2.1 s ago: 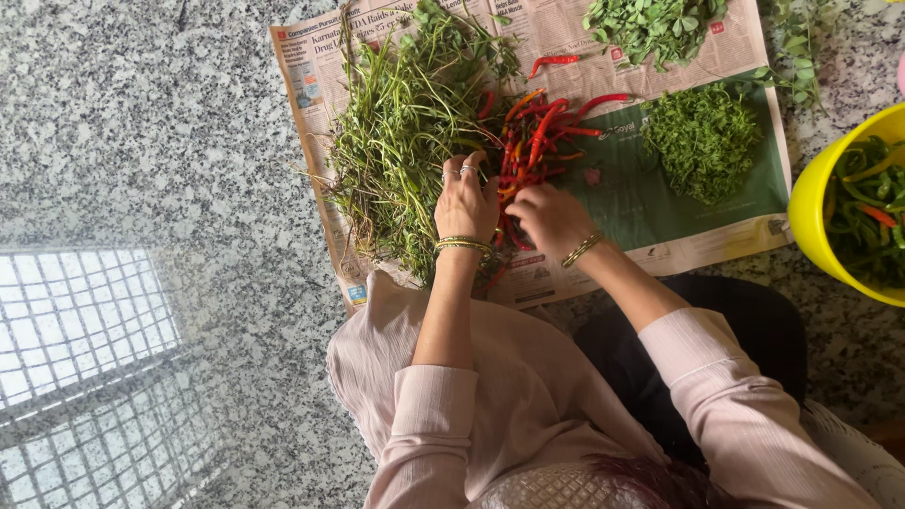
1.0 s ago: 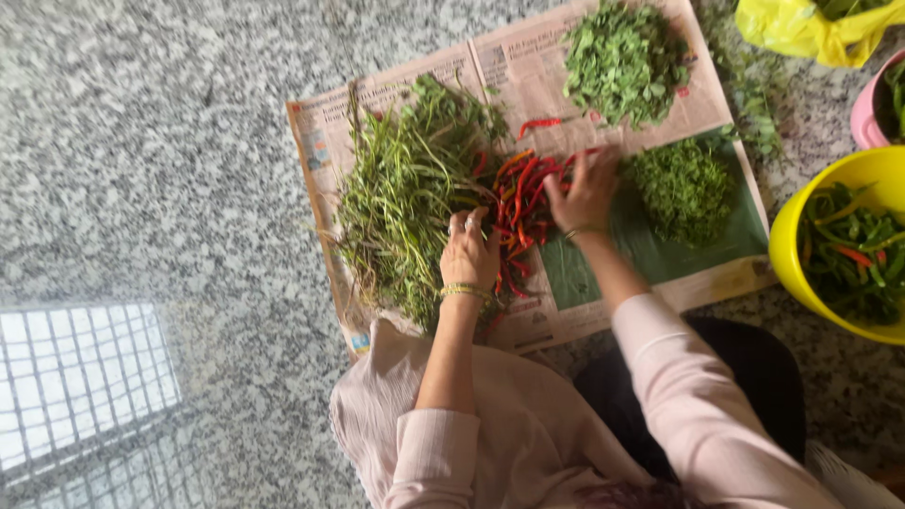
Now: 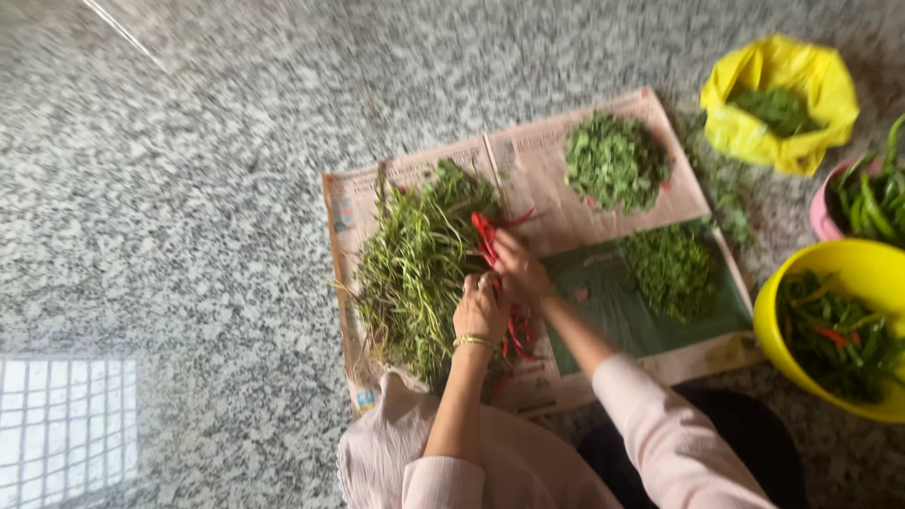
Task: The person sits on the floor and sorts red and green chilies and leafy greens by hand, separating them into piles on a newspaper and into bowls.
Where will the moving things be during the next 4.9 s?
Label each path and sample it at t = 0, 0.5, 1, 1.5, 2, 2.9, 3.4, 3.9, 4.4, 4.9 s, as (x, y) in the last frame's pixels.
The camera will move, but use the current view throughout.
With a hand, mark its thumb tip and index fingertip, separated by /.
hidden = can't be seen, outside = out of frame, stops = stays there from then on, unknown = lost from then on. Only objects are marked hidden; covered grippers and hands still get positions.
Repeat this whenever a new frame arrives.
pile of red chilies: (506, 280) (525, 271) stops
left hand: (507, 287)/(493, 271) (525, 286)/(511, 261) (539, 332)/(525, 295) (542, 335)/(527, 299) (550, 338)/(537, 297) (552, 337)/(538, 297) (552, 336)/(538, 296) (558, 342)/(555, 315) (563, 345)/(554, 321) (564, 357)/(554, 318)
right hand: (500, 260)/(495, 238) (548, 317)/(547, 293) (588, 346)/(589, 319) (579, 334)/(581, 310) (569, 334)/(571, 310) (568, 335)/(569, 311) (566, 334)/(574, 298) (563, 334)/(562, 306) (565, 330)/(559, 322) (562, 331)/(562, 328)

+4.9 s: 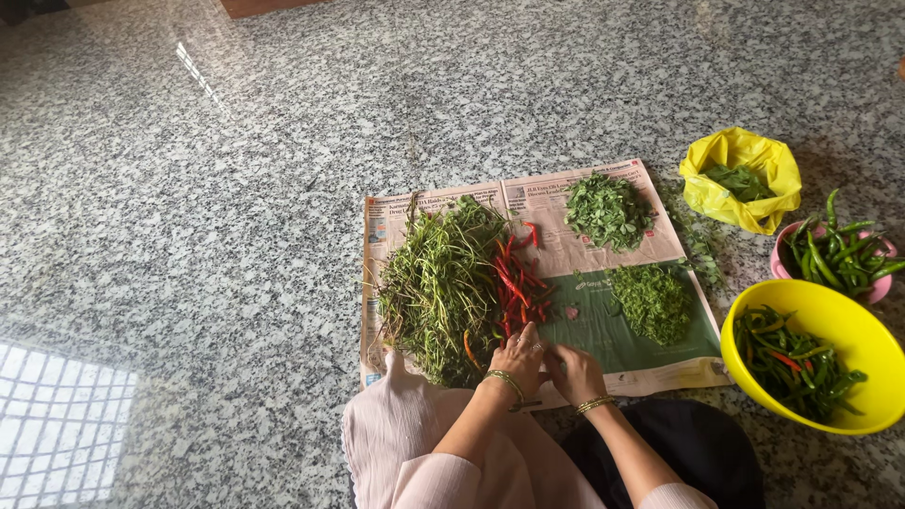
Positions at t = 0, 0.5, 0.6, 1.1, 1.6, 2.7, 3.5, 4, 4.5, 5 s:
left hand: (547, 379)/(541, 346) (546, 380)/(542, 329) (546, 380)/(543, 327) (546, 387)/(549, 352) (547, 389)/(549, 350) (550, 389)/(547, 347) (549, 388)/(548, 350) (542, 391)/(544, 348) (542, 392)/(542, 355) (549, 390)/(539, 328)
right hand: (547, 353)/(547, 353) (548, 353)/(547, 338) (547, 357)/(549, 334) (549, 359)/(548, 343) (551, 356)/(552, 355) (548, 355)/(549, 351) (549, 356)/(545, 352) (547, 355)/(556, 363) (549, 356)/(560, 356) (561, 359)/(564, 347)

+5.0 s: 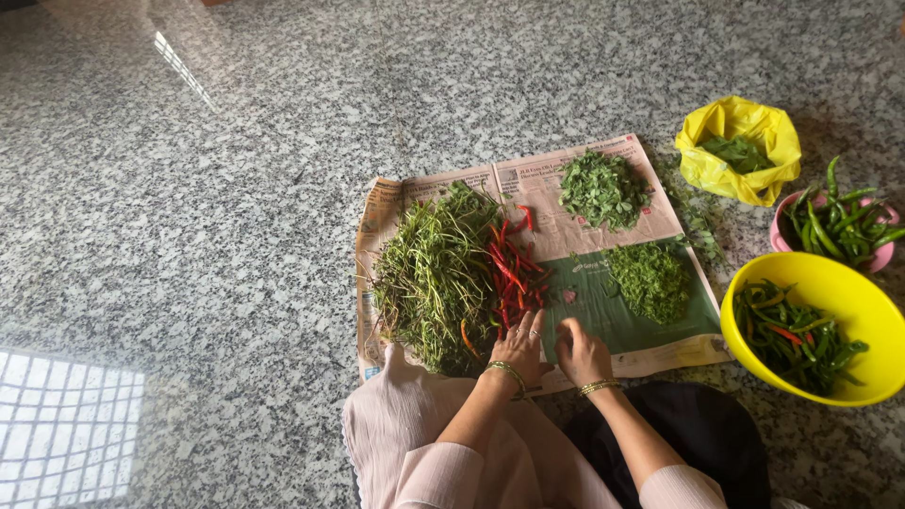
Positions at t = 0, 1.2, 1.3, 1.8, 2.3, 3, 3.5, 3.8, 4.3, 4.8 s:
yellow plastic bowl: (814, 328) (837, 351) (866, 364) stops
pink basket of green chilies: (833, 230) (833, 230) (833, 230) (796, 246) (689, 235) (565, 323) stops
left hand: (550, 371)/(538, 310) (538, 383)/(527, 322) (538, 384)/(526, 323) (538, 390)/(523, 330) (542, 374)/(524, 315) (530, 345)/(520, 311) (522, 342)/(520, 332) (528, 333)/(526, 325) (551, 334)/(551, 320) (542, 324)/(540, 314)
right hand: (561, 339)/(563, 326) (698, 293)/(744, 282) (716, 293)/(768, 283) (752, 295)/(755, 291) (672, 307)/(671, 301) (577, 348)/(579, 339) (577, 358)/(573, 343) (578, 338)/(581, 330) (563, 323)/(567, 319) (566, 322)/(567, 316)

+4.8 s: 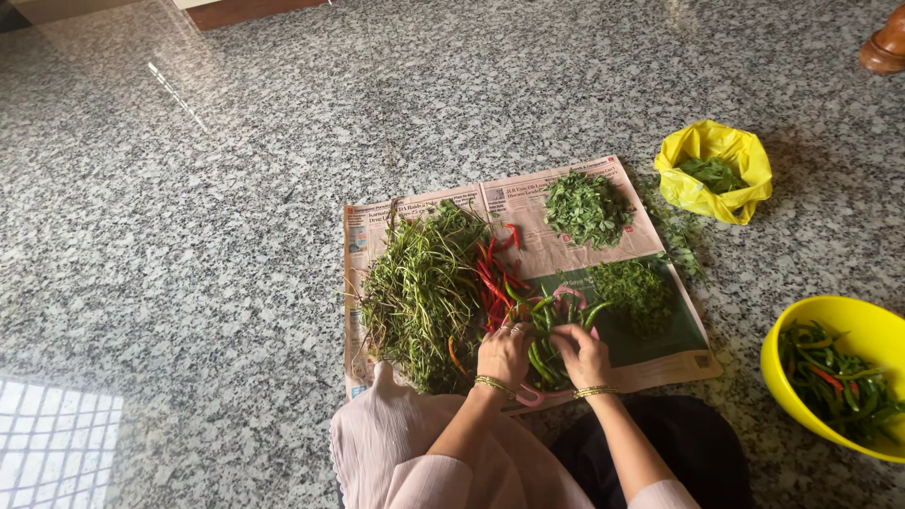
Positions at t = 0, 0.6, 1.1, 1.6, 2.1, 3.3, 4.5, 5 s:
yellow plastic bowl: (844, 378) (844, 378) (844, 378) (844, 378) (844, 378) (839, 366) (755, 345) (747, 344)
curved green chili: (542, 331) (540, 334) (539, 336) (509, 314) (554, 328) (781, 346) (672, 338) (668, 337)
left hand: (530, 337)/(529, 328) (536, 340)/(533, 327) (536, 336)/(534, 327) (512, 313)/(507, 305) (541, 337)/(536, 327) (534, 339)/(535, 334) (537, 345)/(539, 340) (539, 348)/(540, 342)
right hand: (554, 336)/(555, 329) (559, 335)/(561, 338) (563, 331)/(558, 337) (529, 313)/(539, 273) (576, 315)/(573, 309) (753, 352)/(788, 342) (661, 342)/(671, 334) (654, 339)/(668, 331)

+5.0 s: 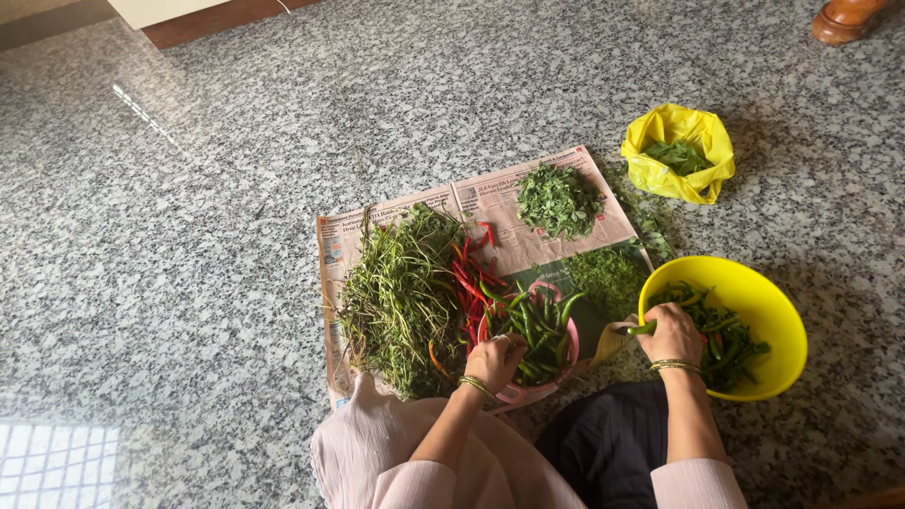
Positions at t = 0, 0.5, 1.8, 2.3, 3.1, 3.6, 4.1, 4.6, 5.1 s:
curved green chili: (645, 328) (643, 330) (688, 323) stops
long green chili: hidden hidden hidden hidden (521, 341) (528, 338) (482, 308) (496, 312) (628, 282)
left hand: (522, 349)/(523, 342) (522, 350)/(523, 344) (481, 329)/(465, 313) (504, 329)/(501, 319) (533, 348)/(532, 333) (527, 346)/(528, 332) (484, 312)/(483, 306) (497, 320)/(500, 313) (522, 339)/(515, 314)
right hand: (636, 330)/(650, 321) (636, 328)/(649, 320) (563, 331)/(559, 314) (531, 346)/(538, 323) (535, 341)/(539, 332) (549, 334)/(550, 336) (511, 376)/(509, 371) (505, 347)/(508, 313) (619, 302)/(619, 294)

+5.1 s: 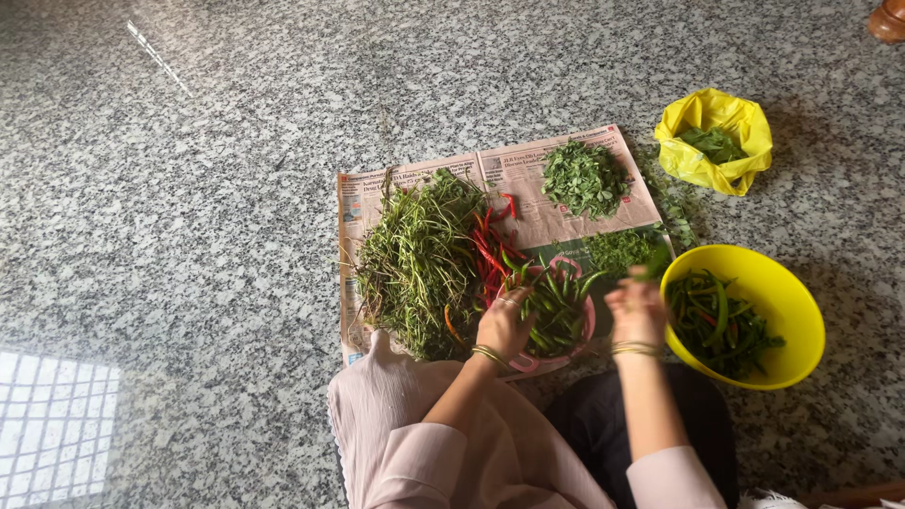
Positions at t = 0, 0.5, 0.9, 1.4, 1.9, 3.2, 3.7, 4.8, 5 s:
long green chili: (652, 264) (759, 290) stops
small green chili: hidden hidden hidden (541, 311) (539, 312) (540, 309) (529, 311) (491, 268) (503, 273)
left hand: (534, 314)/(529, 287) (536, 333)/(540, 309) (530, 330)/(538, 316) (538, 311)/(535, 288) (541, 309)/(536, 299) (540, 314)/(537, 303) (538, 312)/(535, 310) (487, 278)/(491, 273) (495, 281)/(499, 276)
right hand: (636, 284)/(636, 277) (625, 281)/(635, 267) (546, 338)/(546, 322) (546, 317)/(546, 308) (541, 319)/(541, 308) (552, 307)/(553, 306) (561, 312)/(561, 310) (558, 331)/(561, 311) (557, 325)/(555, 322)

